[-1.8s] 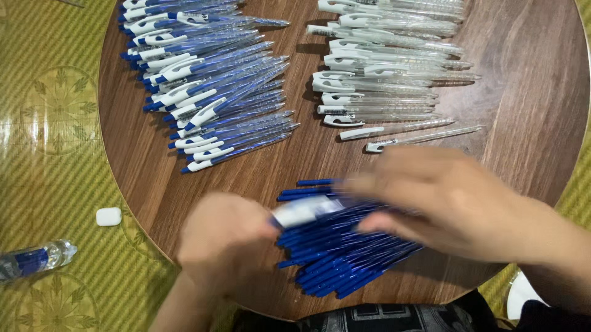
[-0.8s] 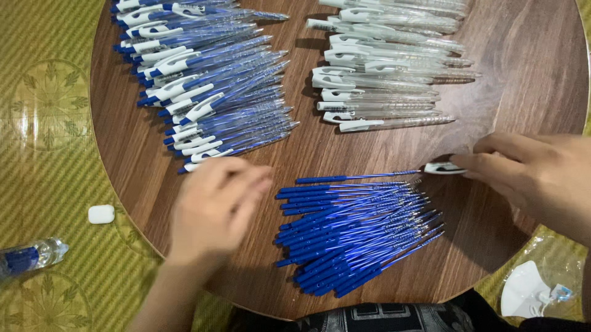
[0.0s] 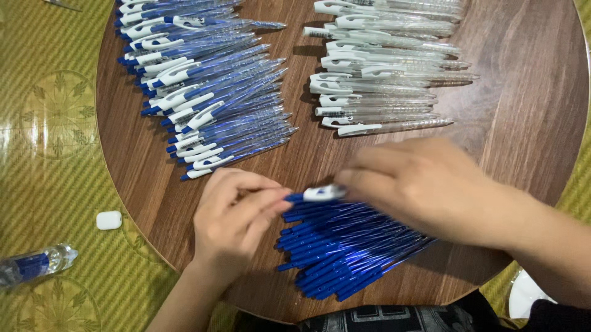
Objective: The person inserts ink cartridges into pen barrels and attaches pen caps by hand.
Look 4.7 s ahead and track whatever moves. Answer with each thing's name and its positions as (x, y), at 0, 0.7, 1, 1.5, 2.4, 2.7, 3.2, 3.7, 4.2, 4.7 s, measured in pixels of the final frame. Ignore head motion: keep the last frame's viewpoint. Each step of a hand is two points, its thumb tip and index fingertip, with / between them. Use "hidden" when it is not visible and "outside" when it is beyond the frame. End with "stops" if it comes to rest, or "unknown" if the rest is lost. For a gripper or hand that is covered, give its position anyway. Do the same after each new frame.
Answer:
clear pen barrel with white clip: (331, 192) (317, 189) (297, 162) (215, 99) (234, 116) stops
clear pen barrel with white clip: hidden hidden hidden (386, 72) (448, 166) (426, 167) (330, 186) (292, 189) (201, 94) hidden
blue ink refill: hidden hidden hidden (337, 190) (337, 190) (330, 190) (285, 202) (293, 191) hidden hidden
clear pen barrel with white clip: hidden hidden hidden hidden (430, 104) (430, 104) (430, 104) (430, 104) (416, 92) (439, 95)
blue ink refill: hidden hidden hidden hidden hidden hidden hidden (309, 178) (320, 170) (320, 170)
left hand: (288, 201)/(287, 189) (289, 194)/(281, 206) (246, 169)/(245, 177) (138, 110)/(133, 119) (265, 208)/(273, 190) (273, 208)/(274, 196) (267, 210)/(265, 203) (248, 202)/(249, 197) (144, 116)/(141, 124) (241, 185)/(238, 173)
right hand: (349, 197)/(342, 179) (339, 179)/(327, 172) (340, 176)/(328, 129) (398, 75)/(408, 62) (491, 158)/(469, 149) (470, 160)/(448, 153) (380, 175)/(364, 166) (328, 182)/(319, 176) (415, 138)/(405, 125) (453, 105)/(462, 95)

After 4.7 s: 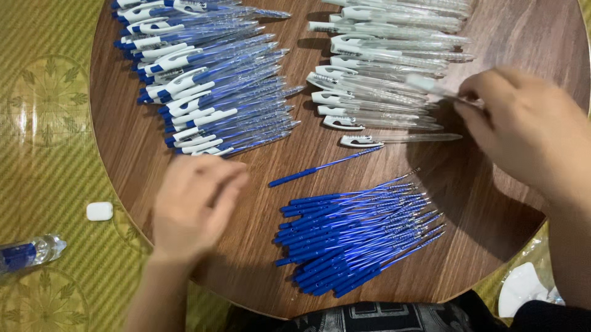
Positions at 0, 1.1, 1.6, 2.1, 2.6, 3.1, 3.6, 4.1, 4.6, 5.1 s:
clear pen barrel with white clip: (445, 94) (328, 188) (326, 195) (277, 147) (181, 56) hidden hidden hidden hidden hidden
blue ink refill: (325, 166) (292, 202) (326, 195) (288, 147) hidden hidden hidden hidden hidden hidden
clear pen barrel with white clip: (399, 139) (399, 139) (399, 139) (399, 139) (379, 122) (448, 157) (433, 166) (419, 158) (387, 170) (331, 202)
blue ink refill: hidden hidden hidden hidden hidden hidden (341, 196) (336, 193) (324, 201) (329, 205)
left hand: (243, 179)/(241, 168) (284, 206)/(284, 206) (286, 208)/(284, 190) (203, 146)/(214, 160) (107, 67)/(122, 71) (131, 115)/(134, 99) (276, 226)/(279, 209) (277, 232)/(278, 212) (283, 222)/(281, 219) (292, 205)/(291, 222)
right hand: (460, 104)/(469, 94) (346, 186)/(353, 170) (360, 200)/(346, 195) (356, 175)/(358, 112) (438, 136)/(401, 111) (484, 145)/(467, 143) (467, 154)/(449, 149) (453, 145)/(435, 145) (422, 156)/(405, 152) (371, 201)/(360, 187)

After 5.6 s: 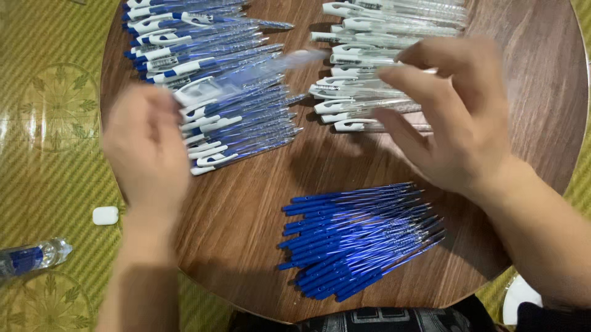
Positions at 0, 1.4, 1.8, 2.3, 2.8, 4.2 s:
clear pen barrel with white clip: (379, 125) (401, 171) (404, 172) (403, 168) (355, 188) hidden
blue ink refill: (351, 193) (341, 192) (325, 192) (322, 189) (312, 204) hidden
clear pen barrel with white clip: hidden (375, 109) (375, 109) (375, 109) (375, 109) (434, 161)
left hand: (159, 100)/(175, 110) (282, 205)/(286, 196) (270, 209)/(271, 194) (269, 208)/(266, 207) (285, 213)/(279, 205) (223, 195)/(222, 185)
right hand: (378, 101)/(388, 68) (443, 165)/(415, 156) (443, 164)/(420, 158) (440, 154)/(419, 155) (378, 183)/(362, 170) (469, 158)/(444, 144)

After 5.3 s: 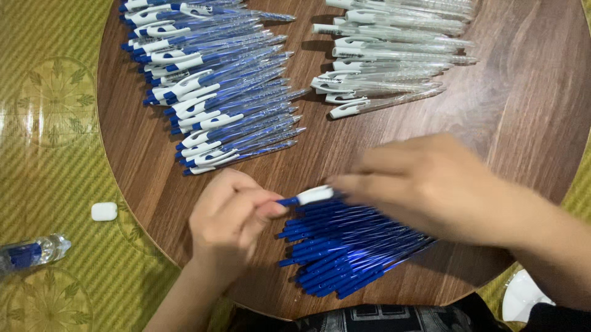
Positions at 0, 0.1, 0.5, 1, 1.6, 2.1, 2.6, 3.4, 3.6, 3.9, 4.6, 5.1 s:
clear pen barrel with white clip: (321, 193) (302, 196) (299, 217) (272, 202) (254, 160) (265, 170) stops
blue ink refill: (289, 201) (297, 196) (283, 184) (270, 173) (254, 160) (265, 170) (265, 168) hidden hidden hidden hidden hidden
clear pen barrel with white clip: (385, 102) (385, 102) (385, 102) (385, 102) (385, 102) (386, 160) (442, 152) (361, 183) (320, 189) (294, 191) (241, 146) hidden
blue ink refill: hidden hidden hidden hidden hidden hidden (353, 197) (311, 197) (278, 200) (280, 194) hidden hidden
clear pen barrel with white clip: hidden hidden hidden hidden hidden hidden (382, 145) (382, 145) (380, 147) (376, 150) (368, 156) (463, 165)
bunch of clear pen barrels: (395, 53) (395, 53) (395, 53) (395, 53) (396, 48) (387, 78) (405, 74) stops
left hand: (280, 204)/(278, 196) (279, 201)/(272, 204) (273, 223)/(256, 217) (243, 183)/(249, 219) (225, 189)/(198, 185) (222, 182)/(203, 175) (279, 214)/(277, 202) (285, 205)/(284, 200) (272, 203)/(271, 202) (256, 186)/(263, 219) (187, 161)/(187, 167) (194, 181)/(185, 172)
right hand: (352, 196)/(334, 179) (335, 193)/(315, 182) (318, 220)/(308, 210) (288, 206)/(306, 208) (325, 62)/outside (376, 118)/(383, 84) (476, 154)/(460, 143) (401, 183)/(382, 169) (349, 190)/(339, 172) (308, 183)/(327, 186) (395, 155)/(382, 140) (495, 161)/(476, 149)

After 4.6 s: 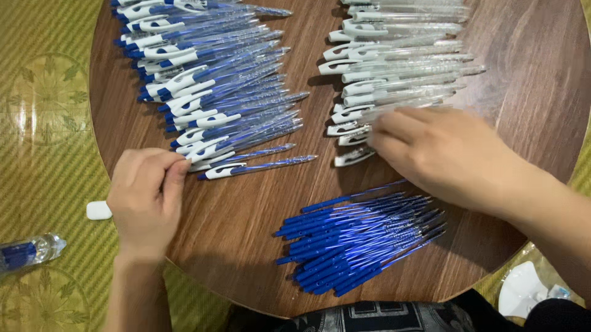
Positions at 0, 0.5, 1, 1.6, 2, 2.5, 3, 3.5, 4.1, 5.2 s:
clear pen barrel with white clip: (365, 153) (460, 162) (423, 169) (424, 149) (419, 143) (400, 161) (316, 191) (227, 114) (233, 125) hidden
blue ink refill: (353, 196) (353, 196) (348, 188) (343, 181) (341, 180) (335, 189) (286, 196) (227, 114) hidden hidden
clear pen barrel with white clip: hidden hidden hidden hidden hidden hidden (390, 121) (377, 125) (412, 143) (425, 153)
left hand: (181, 159)/(181, 165) (187, 179)/(178, 170) (294, 211)/(299, 200) (294, 209)/(287, 207) (293, 209)/(283, 210) (292, 208)/(285, 203) (272, 186)/(280, 211) (144, 116)/(150, 132) (199, 185)/(204, 185) (282, 225)/(273, 224)
right hand: (392, 151)/(379, 136) (492, 158)/(473, 145) (449, 168)/(439, 152) (448, 144)/(430, 132) (447, 139)/(427, 125) (420, 156)/(406, 143) (344, 181)/(329, 175) (409, 143)/(404, 129) (463, 139)/(434, 123) (458, 138)/(435, 141)

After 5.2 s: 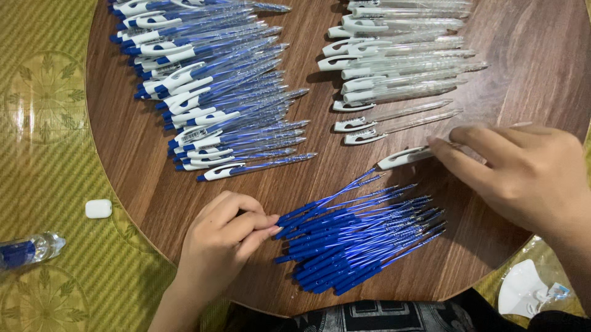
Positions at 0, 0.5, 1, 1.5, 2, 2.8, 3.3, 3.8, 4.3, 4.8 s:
clear pen barrel with white clip: (425, 152) (405, 154) (418, 159) (400, 170) (347, 191) (341, 234) (344, 222) (345, 254) (349, 242) (345, 212)
blue ink refill: (328, 203) (318, 210) (318, 212) (315, 215) (285, 218) (298, 242) (342, 225) (353, 251) (354, 244) (348, 212)
left hand: (279, 225)/(271, 224) (267, 258)/(261, 230) (270, 258)/(263, 246) (267, 250)/(264, 249) (250, 225)/(258, 214) (283, 247)/(289, 239) (290, 228)/(299, 244) (306, 265)/(295, 259) (298, 231)/(301, 270) (287, 231)/(295, 231)
right hand: (459, 137)/(435, 140) (439, 136)/(419, 142) (449, 139)/(431, 148) (424, 155)/(412, 157) (381, 180)/(363, 176) (370, 243)/(361, 219) (377, 228)/(373, 215) (373, 258)/(357, 243) (392, 247)/(377, 241) (369, 211)/(363, 186)

